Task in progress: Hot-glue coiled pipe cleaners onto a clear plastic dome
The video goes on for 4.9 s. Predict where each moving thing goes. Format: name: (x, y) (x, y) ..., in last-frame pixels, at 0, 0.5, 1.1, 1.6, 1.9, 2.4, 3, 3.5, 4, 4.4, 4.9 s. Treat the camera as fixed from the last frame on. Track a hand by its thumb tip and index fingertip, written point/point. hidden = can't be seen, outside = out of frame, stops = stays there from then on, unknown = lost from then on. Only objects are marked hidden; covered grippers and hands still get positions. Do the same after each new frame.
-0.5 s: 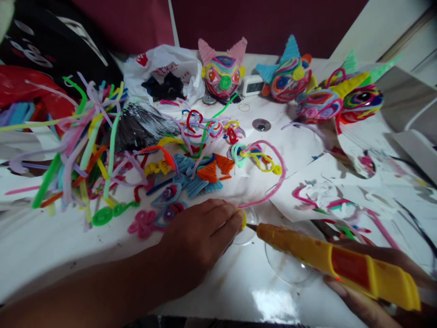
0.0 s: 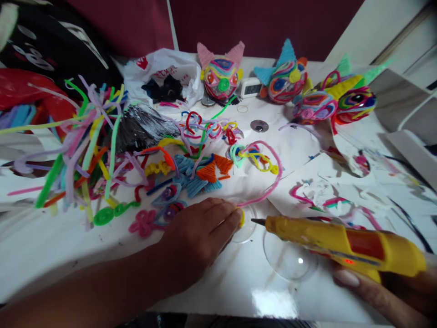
yellow hot glue gun: hidden (333, 193) (323, 192) (315, 191) stops
pink pipe cleaner: (279, 177) (279, 176) (274, 158) (296, 192) (299, 203) (302, 223) (305, 228) (307, 229) (316, 231) (316, 227) (345, 250)
clear plastic dome with yellow coil: (241, 224) (242, 226) (241, 228) (239, 226) (240, 224) (239, 222) (241, 221) (237, 225) (237, 226) (239, 227) (247, 237)
left hand: (235, 229)/(245, 216) (238, 230)/(247, 219) (238, 230)/(245, 221) (238, 232)/(246, 221) (237, 232)/(245, 220) (239, 233)/(243, 222) (240, 232)/(246, 222) (232, 231)/(245, 207) (235, 237)/(247, 216) (237, 233)/(247, 218) (246, 245)/(253, 230)

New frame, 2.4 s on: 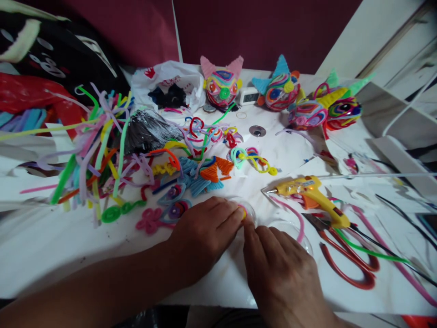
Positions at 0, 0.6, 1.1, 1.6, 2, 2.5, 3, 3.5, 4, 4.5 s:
pink pipe cleaner: (298, 215) (300, 219) (302, 221) (311, 223) (311, 219) (335, 238) (339, 251) (337, 232) (321, 202) (306, 203)
clear plastic dome with yellow coil: (242, 216) (243, 216) (240, 220) (239, 221) (241, 221) (249, 230) (250, 228) (247, 218) stops
left hand: (242, 226)/(245, 216) (243, 225)/(248, 216) (235, 225)/(247, 203) (237, 231)/(249, 211) (239, 226)/(249, 213) (248, 237)/(254, 224) (249, 234)/(255, 222) (249, 221)/(252, 213) (250, 220)/(253, 213) (245, 222)/(252, 211)
right hand: (255, 242)/(242, 232) (257, 248)/(243, 226) (254, 247)/(241, 227) (260, 251)/(243, 235) (259, 247)/(245, 227) (267, 252)/(254, 236) (273, 262)/(255, 233) (270, 244)/(252, 224) (281, 247)/(265, 223) (339, 239)/(336, 214)

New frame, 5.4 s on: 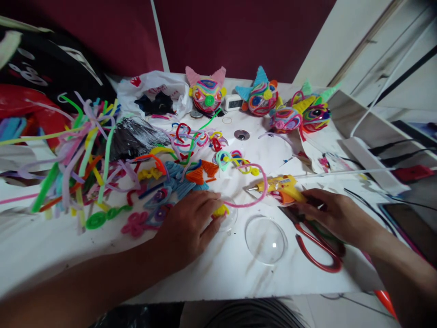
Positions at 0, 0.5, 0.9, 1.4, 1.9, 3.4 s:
yellow hot glue gun: (285, 187) (307, 170) (329, 152) (323, 167) (312, 189) (282, 230)
pink pipe cleaner: (264, 190) (261, 188) (258, 185) (259, 186) (260, 185) (254, 182)
right hand: (297, 203)/(298, 202) (321, 195)/(319, 187) (334, 180)/(329, 171) (310, 195)/(320, 192) (323, 205)/(320, 183) (286, 240)/(272, 215)

